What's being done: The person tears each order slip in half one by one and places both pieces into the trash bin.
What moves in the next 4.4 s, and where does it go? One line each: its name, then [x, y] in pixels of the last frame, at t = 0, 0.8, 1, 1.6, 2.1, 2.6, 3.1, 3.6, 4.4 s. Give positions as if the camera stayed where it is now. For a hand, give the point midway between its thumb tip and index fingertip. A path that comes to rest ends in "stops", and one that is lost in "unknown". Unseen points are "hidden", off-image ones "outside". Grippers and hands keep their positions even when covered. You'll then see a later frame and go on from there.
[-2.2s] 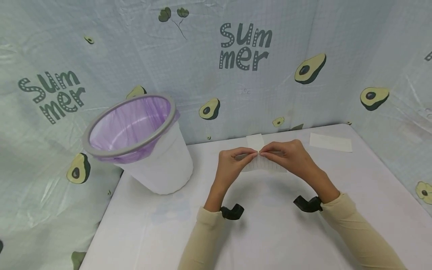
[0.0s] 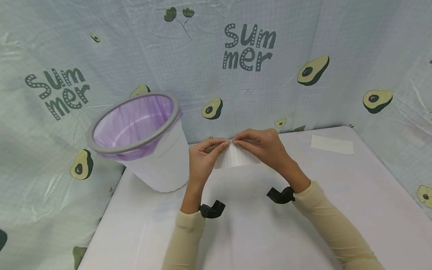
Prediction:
white paper order slip: [235, 156] [224, 151] [221, 150] [213, 144] [211, 136] [213, 126] [214, 124] [205, 119] [186, 116]
torn half of white order slip: hidden hidden hidden hidden hidden [187, 132] [173, 132] [160, 124] [138, 119]
left hand: [225, 143] [214, 139] [210, 138] [203, 131] [198, 126] [188, 118] [173, 116] [160, 108] [138, 102]
right hand: [232, 144] [225, 137] [221, 137] [217, 131] [214, 124] [208, 116] [211, 113] [201, 107] [179, 104]

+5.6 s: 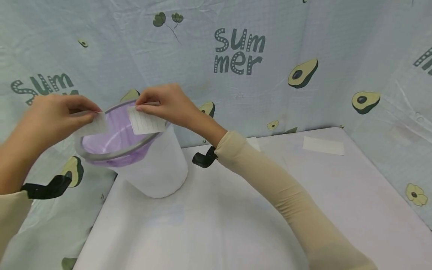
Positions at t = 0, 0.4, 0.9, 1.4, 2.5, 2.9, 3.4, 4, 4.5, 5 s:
torn half of white order slip: [92, 125] [96, 134] [93, 127] [97, 127] [124, 131] hidden hidden hidden hidden hidden
left hand: [95, 114] [104, 121] [103, 114] [107, 115] [122, 113] [120, 110] [130, 106] [131, 108] [142, 118] [171, 132]
right hand: [134, 109] [128, 112] [126, 109] [132, 104] [142, 105] [142, 108] [146, 117] [165, 125] [199, 131] [226, 142]

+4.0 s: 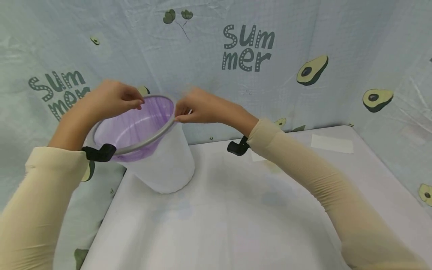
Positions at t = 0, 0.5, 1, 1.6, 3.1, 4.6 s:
left hand: [141, 105] [151, 114] [180, 128] [218, 156] [244, 175] [251, 161]
right hand: [174, 121] [206, 127] [233, 139] [254, 144] [278, 157] [276, 154]

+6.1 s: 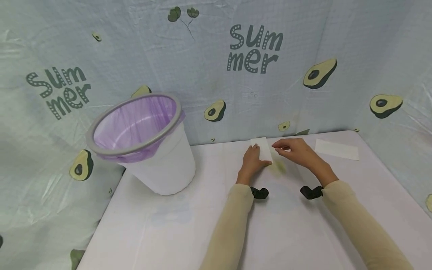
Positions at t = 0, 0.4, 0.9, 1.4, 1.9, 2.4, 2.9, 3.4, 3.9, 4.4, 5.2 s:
white paper order slip: [262, 150] [262, 150] [261, 153] [260, 153] [262, 152] [265, 153] [268, 157] [268, 166] [268, 166] [268, 167] [264, 166]
left hand: [262, 154] [261, 153] [261, 153] [263, 150] [255, 151] [254, 150] [255, 153] [260, 157] [260, 157] [261, 157] [257, 156]
right hand: [272, 149] [270, 150] [266, 149] [264, 152] [265, 150] [268, 149] [269, 151] [270, 159] [268, 158] [264, 156] [262, 158]

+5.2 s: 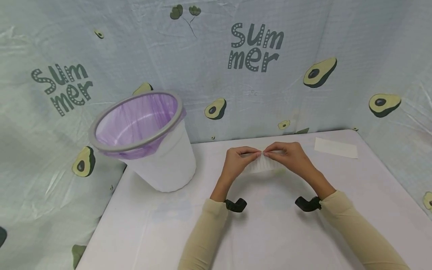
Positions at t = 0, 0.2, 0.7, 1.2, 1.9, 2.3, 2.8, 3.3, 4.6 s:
white paper order slip: [264, 163] [262, 162] [259, 162] [254, 161] [247, 159] [245, 158] [241, 157] [242, 158] [228, 155]
left hand: [257, 153] [255, 153] [252, 152] [248, 150] [241, 148] [239, 147] [235, 148] [236, 149] [222, 145]
right hand: [262, 155] [260, 154] [257, 153] [252, 152] [245, 151] [243, 150] [239, 149] [240, 150] [226, 147]

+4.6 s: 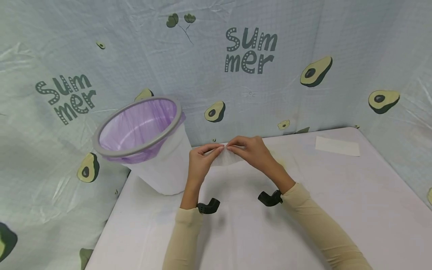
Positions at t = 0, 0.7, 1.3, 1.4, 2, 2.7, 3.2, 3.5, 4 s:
white paper order slip: [226, 156] [225, 157] [217, 158] [216, 158] [211, 160] [201, 159] [190, 156] [185, 154] [180, 150]
left hand: [221, 147] [219, 148] [210, 149] [209, 150] [204, 150] [193, 150] [183, 145] [179, 140] [170, 132]
right hand: [225, 149] [223, 150] [214, 151] [214, 151] [208, 151] [198, 151] [188, 145] [185, 142] [180, 137]

